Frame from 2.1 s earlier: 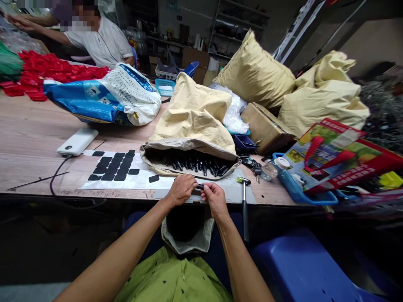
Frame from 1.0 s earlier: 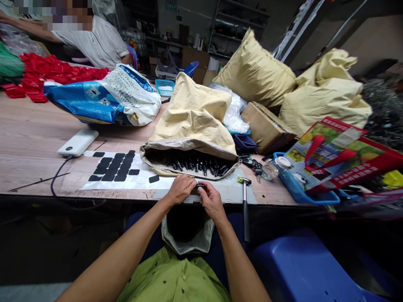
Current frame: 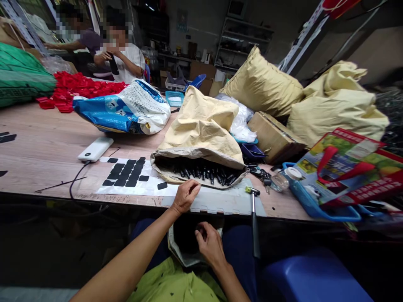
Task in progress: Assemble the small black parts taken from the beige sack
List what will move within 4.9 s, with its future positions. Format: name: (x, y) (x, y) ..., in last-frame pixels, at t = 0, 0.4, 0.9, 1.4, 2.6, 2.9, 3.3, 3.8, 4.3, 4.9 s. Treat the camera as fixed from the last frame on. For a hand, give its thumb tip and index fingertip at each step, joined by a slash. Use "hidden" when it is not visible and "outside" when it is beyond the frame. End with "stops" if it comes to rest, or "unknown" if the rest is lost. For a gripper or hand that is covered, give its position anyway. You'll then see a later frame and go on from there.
small hammer with black grip: (254, 218) (254, 218) (256, 219) (263, 216) (235, 211) (258, 210) (253, 207) stops
black pen-shaped part: hidden (185, 171) (189, 172) (209, 196) (208, 194) (209, 193) (208, 195) (210, 195) (208, 196) hidden
left hand: (200, 186)/(199, 190) (189, 171)/(185, 173) (192, 177)/(190, 174) (210, 199)/(209, 194) (208, 197)/(209, 194) (208, 192)/(208, 193) (208, 192)/(205, 198) (209, 193)/(209, 196) (208, 193)/(206, 198) (210, 192)/(207, 199)
right hand: (198, 231)/(196, 227) (238, 215)/(233, 210) (253, 216)/(255, 212) (251, 219)/(255, 210) (234, 221)/(234, 206) (253, 213)/(256, 203) (229, 200)/(227, 191) (211, 197)/(209, 192) (212, 192)/(209, 197) (207, 221)/(207, 230)

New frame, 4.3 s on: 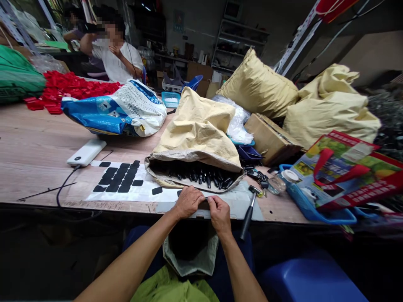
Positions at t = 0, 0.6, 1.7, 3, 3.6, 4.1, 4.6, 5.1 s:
small hammer with black grip: (249, 213) (249, 213) (251, 210) (250, 211) (215, 216) (243, 210) (247, 206) (247, 208)
left hand: (204, 196)/(203, 201) (206, 196)/(203, 203) (174, 171)/(171, 167) (205, 201)/(204, 196) (204, 201)/(204, 198) (205, 200)/(205, 196) (203, 192)/(203, 197) (202, 191)/(203, 196)
right hand: (209, 196)/(205, 201) (203, 226)/(203, 236) (245, 205)/(246, 201) (244, 217)/(250, 201) (217, 222)/(212, 206) (242, 215)/(243, 201) (247, 204)/(249, 196) (223, 193)/(222, 190)

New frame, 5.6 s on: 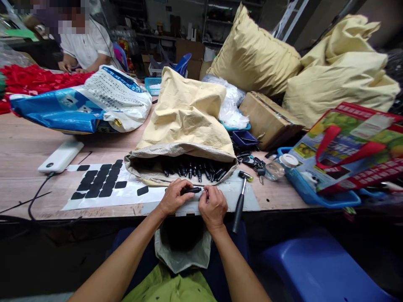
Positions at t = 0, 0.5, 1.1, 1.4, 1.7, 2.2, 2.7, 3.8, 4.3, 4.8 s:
small hammer with black grip: (240, 200) (240, 200) (240, 200) (240, 200) (240, 200) (240, 200) (240, 200) (258, 207) (200, 211) (203, 208)

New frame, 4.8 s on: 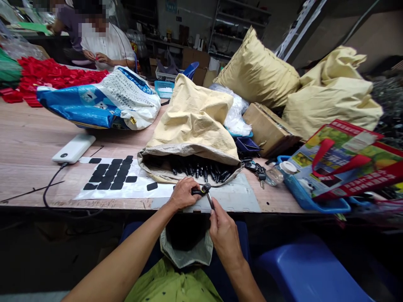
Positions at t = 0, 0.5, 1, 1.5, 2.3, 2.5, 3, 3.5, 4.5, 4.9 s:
small hammer with black grip: (212, 206) (253, 202) (247, 191) (247, 190) (246, 190) (247, 190) (247, 190) (250, 189) (213, 206) (251, 204)
black pen-shaped part: hidden hidden hidden hidden hidden hidden (194, 184) (198, 193) (198, 191) (201, 189)
left hand: (199, 195)/(200, 191) (200, 196)/(200, 192) (201, 187)/(198, 193) (202, 190)/(201, 192) (192, 189)/(194, 188) (171, 170)/(177, 167) (193, 186)/(194, 184) (201, 196)/(199, 192) (200, 194)/(200, 190) (200, 190)/(201, 189)
right hand: (214, 211)/(211, 197) (254, 204)/(254, 194) (245, 187)/(245, 183) (244, 185)/(245, 182) (243, 184)/(245, 180) (243, 185)/(245, 180) (244, 184)/(245, 181) (248, 187)/(248, 182) (213, 205)/(209, 192) (248, 197)/(248, 188)

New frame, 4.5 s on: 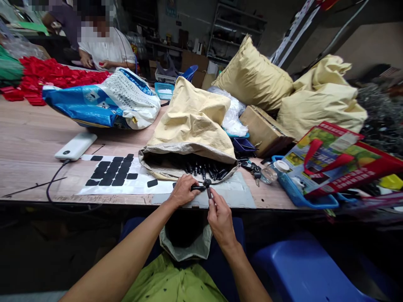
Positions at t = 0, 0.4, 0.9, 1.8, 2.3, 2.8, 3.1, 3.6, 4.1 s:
small hammer with black grip: (211, 200) (246, 199) stops
right hand: (211, 200)/(208, 188) (244, 194)/(244, 185) (212, 189)/(212, 177) (201, 189)/(199, 189) (200, 190)/(200, 183) (202, 188)/(201, 187) (201, 186)/(200, 188) (200, 188)/(200, 192) (199, 188)/(201, 191)

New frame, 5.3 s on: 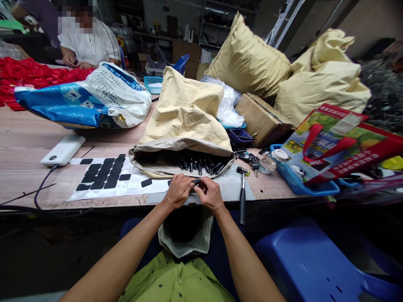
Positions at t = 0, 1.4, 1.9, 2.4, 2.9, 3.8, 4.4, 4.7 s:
small hammer with black grip: (242, 195) (242, 195) (242, 195) (242, 195) (242, 195) (243, 192) (233, 200) (214, 201)
black pen-shaped part: hidden hidden hidden hidden (175, 173) (195, 186) stops
left hand: (194, 183)/(197, 182) (185, 193)/(186, 193) (163, 162)/(157, 165) (180, 171)/(178, 167) (176, 177)/(176, 169) (196, 189)/(194, 184) stops
right hand: (196, 187)/(197, 187) (203, 182)/(202, 179) (203, 182)/(202, 179) (203, 183)/(202, 180) (203, 183)/(202, 179) (237, 187)/(239, 183) (231, 203)/(232, 191) (212, 209)/(210, 198)

